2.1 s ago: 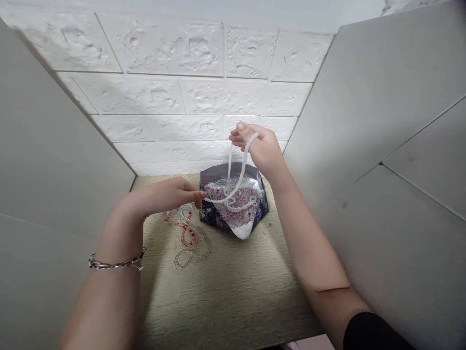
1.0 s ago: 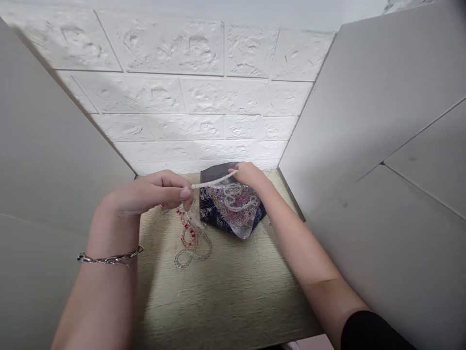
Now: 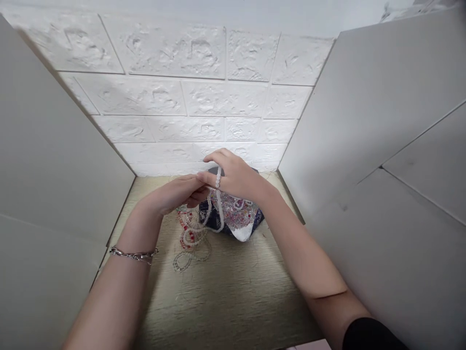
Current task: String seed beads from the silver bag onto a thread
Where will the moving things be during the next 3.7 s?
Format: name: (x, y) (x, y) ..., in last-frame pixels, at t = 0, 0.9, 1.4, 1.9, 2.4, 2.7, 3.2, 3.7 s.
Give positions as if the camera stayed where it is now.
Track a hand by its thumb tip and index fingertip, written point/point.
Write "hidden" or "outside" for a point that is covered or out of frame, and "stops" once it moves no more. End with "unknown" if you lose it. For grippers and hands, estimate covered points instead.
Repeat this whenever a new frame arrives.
long strand of white and red beads on thread: (200, 222) (190, 216) (191, 222) stops
left hand: (213, 178)/(199, 192) (170, 197)/(160, 215) (188, 202)/(172, 208) (178, 209)/(175, 211) (194, 203)/(187, 207) (200, 164)/(208, 187) (217, 189)/(206, 197) (191, 185)/(180, 192)
right hand: (201, 175)/(204, 162) (232, 147)/(226, 172) (257, 158)/(248, 160) (252, 166)/(249, 169) (245, 147)/(241, 151) (222, 172)/(221, 179) (232, 188)/(222, 187) (248, 181)/(240, 183)

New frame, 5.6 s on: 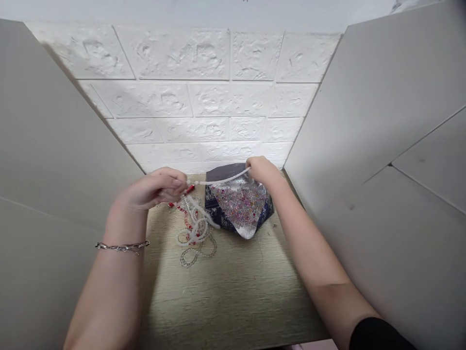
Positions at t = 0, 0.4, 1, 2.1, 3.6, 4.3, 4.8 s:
left hand: (184, 188)/(168, 194) (195, 202)/(187, 215) (218, 195)/(214, 202) (220, 172)/(207, 186) (190, 162)/(184, 175) (206, 165)/(204, 181) (206, 158)/(210, 175)
right hand: (253, 170)/(247, 171) (241, 160)/(241, 167) (226, 176)/(226, 178) (232, 184)/(225, 187) (226, 183)/(235, 189) (269, 98)/(262, 121) unknown

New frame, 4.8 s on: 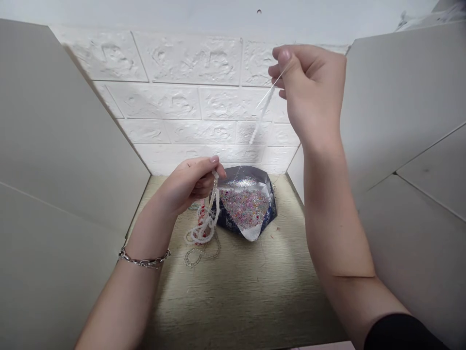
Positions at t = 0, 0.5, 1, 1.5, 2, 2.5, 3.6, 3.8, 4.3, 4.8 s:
left hand: (217, 160)/(221, 177) (203, 155)/(199, 170) (216, 168)/(212, 181) (216, 169)/(214, 179) (216, 169)/(215, 180) (214, 168)/(213, 180) stops

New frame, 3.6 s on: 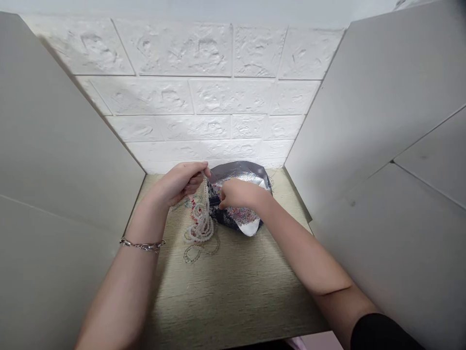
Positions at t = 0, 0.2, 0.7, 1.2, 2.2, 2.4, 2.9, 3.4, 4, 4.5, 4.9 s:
left hand: (207, 165)/(208, 176) (207, 165)/(207, 177) (207, 165)/(207, 177) (205, 164)/(205, 176) (200, 162)/(200, 172) (196, 158)/(197, 169) (192, 154)/(194, 164) stops
right hand: (222, 207)/(229, 208) (223, 199)/(231, 203) (294, 106)/(280, 114) (306, 116)/(306, 103) (230, 195)/(236, 200) (253, 181)/(248, 181) (247, 191)/(245, 191) (243, 193)/(247, 193) (253, 146)/(256, 153) (252, 127)/(253, 137) (252, 157)/(253, 161)

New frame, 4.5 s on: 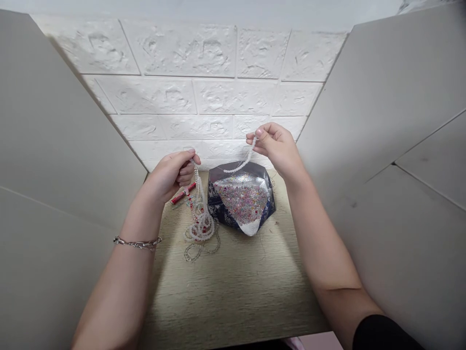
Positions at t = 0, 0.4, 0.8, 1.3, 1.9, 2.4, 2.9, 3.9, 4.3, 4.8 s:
right hand: (255, 127)/(256, 137) (254, 157)/(255, 161) (247, 180)/(245, 179) (223, 197)/(217, 203) (219, 200)/(220, 193) (225, 169)/(232, 181) (311, 105)/(286, 111) (226, 186)/(235, 190) (274, 126)/(274, 132) (267, 134)/(274, 148)

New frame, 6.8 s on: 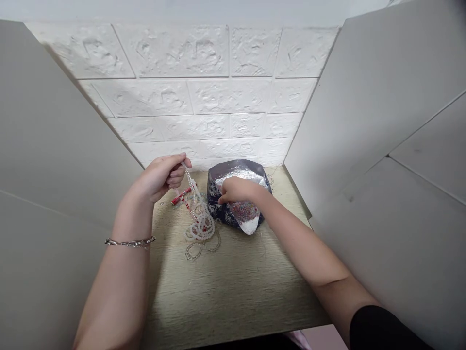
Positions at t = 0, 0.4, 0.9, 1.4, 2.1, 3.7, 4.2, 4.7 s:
left hand: (187, 156)/(189, 166) (182, 160)/(182, 170) (187, 162)/(189, 171) (189, 163)/(190, 170) (189, 162)/(191, 170) (186, 165)/(188, 172) (184, 186)/(183, 190) (170, 198)/(167, 200)
right hand: (218, 204)/(233, 200) (226, 173)/(235, 181) (261, 123)/(269, 143) (389, 147)/(336, 157) (237, 204)/(237, 203) unknown

